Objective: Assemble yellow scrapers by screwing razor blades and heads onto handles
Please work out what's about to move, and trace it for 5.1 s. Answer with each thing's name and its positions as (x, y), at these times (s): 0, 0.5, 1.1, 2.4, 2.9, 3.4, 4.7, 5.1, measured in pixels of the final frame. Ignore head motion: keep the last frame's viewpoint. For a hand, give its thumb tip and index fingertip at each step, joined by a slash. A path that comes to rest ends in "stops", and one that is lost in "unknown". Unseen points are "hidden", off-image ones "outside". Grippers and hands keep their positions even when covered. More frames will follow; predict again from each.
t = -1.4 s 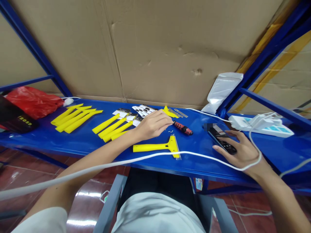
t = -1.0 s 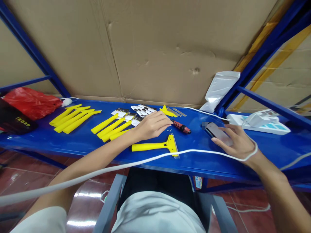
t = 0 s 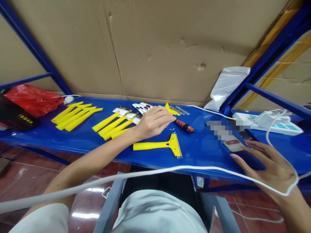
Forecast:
left hand: (170, 122)/(176, 120) (171, 123)/(175, 122) (177, 132)/(178, 134) (184, 144)/(180, 143) (161, 127)/(163, 126) (159, 128)/(159, 124) (204, 114)/(194, 114) (183, 145)/(178, 143)
right hand: (233, 153)/(239, 148) (229, 152)/(235, 144) (219, 148)/(221, 146) (187, 148)/(184, 147) (191, 143)/(193, 147) (190, 142)/(192, 148) (190, 142)/(189, 145) (188, 156)/(183, 156)

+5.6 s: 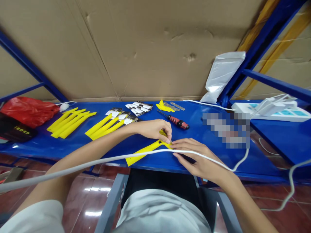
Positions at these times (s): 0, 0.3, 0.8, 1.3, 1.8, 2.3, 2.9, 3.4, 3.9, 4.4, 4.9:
left hand: (171, 144)/(170, 145) (171, 145)/(170, 146) (166, 149)/(168, 150) (150, 126)/(151, 125) (152, 127)/(152, 127) (156, 104)/(155, 105) (161, 133)/(163, 134) (160, 132)/(160, 136) (159, 128)/(159, 129) (160, 129)/(159, 130) (158, 134)/(157, 134)

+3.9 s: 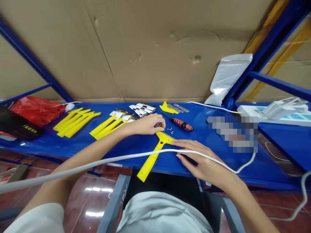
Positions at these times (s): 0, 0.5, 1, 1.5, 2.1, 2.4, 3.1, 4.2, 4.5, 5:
left hand: (163, 129)/(163, 130) (165, 131)/(163, 131) (162, 135)/(161, 136) (160, 134)/(161, 134) (161, 146)/(161, 137) (161, 148)/(161, 137) (161, 148)/(160, 136) (155, 138)/(160, 137) (154, 139)/(160, 138) (154, 136)/(163, 138)

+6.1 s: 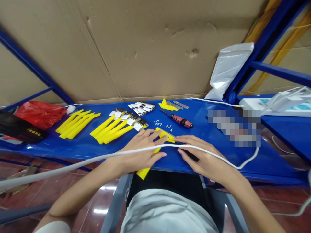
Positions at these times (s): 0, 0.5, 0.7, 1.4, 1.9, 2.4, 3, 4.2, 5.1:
yellow scraper with blade: (156, 148) (162, 140) (161, 140) (149, 137) (148, 129) (154, 145) (166, 147) (171, 150) (167, 147)
left hand: (166, 154)/(168, 138) (156, 148)/(171, 142) (154, 150)/(168, 142) (153, 140)/(159, 133) (148, 120)/(142, 112) (154, 135)/(148, 125) (169, 139)/(160, 130) (180, 143)/(170, 133) (172, 138)/(163, 131)
right hand: (181, 152)/(175, 148) (183, 150)/(178, 149) (184, 149)/(180, 150) (184, 149)/(180, 148) (190, 135)/(186, 136) (181, 134)/(177, 135) (199, 133)/(194, 138) (186, 133)/(189, 134) (181, 137)/(173, 131)

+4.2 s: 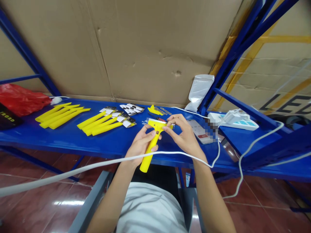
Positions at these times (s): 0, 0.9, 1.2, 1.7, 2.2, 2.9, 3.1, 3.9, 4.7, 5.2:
yellow scraper with blade: (153, 139) (150, 138) (145, 134) (144, 134) (145, 135) (145, 135) (146, 135) (151, 138) (154, 142) (154, 142)
left hand: (160, 132)/(154, 127) (154, 129)/(149, 125) (146, 126)/(139, 124) (144, 126)/(137, 124) (145, 127)/(138, 124) (147, 127)/(140, 124) (146, 127)/(140, 124) (157, 132)/(151, 126) (162, 135)/(157, 130) (162, 135)/(156, 130)
right hand: (165, 127)/(167, 128) (162, 131)/(156, 126) (164, 128)/(159, 118) (158, 139)/(152, 134) (162, 137)/(155, 139) (161, 135)/(158, 138) (162, 135)/(158, 138) (172, 122)/(167, 121) (158, 129)/(158, 129) (158, 129)/(159, 129)

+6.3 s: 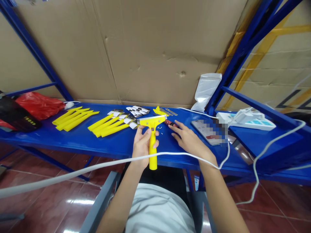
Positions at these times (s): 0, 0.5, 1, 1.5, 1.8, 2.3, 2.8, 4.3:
yellow scraper with blade: (153, 137) (154, 136) (154, 137) (155, 139) stops
red and black screwdriver: (170, 124) (173, 129) (180, 119) (268, 109) (279, 117) hidden hidden hidden
left hand: (154, 129)/(146, 126) (155, 130)/(148, 126) (159, 129)/(149, 126) (160, 130)/(152, 126) (163, 131)/(154, 126) (165, 132)/(156, 127) (165, 132)/(156, 127) (164, 131)/(154, 128)
right hand: (174, 132)/(169, 126) (174, 132)/(178, 127) (178, 124)/(174, 118) (254, 115)/(280, 100) (233, 126)/(270, 103) (208, 128)/(229, 106) (204, 128)/(222, 108) (185, 127)/(213, 108)

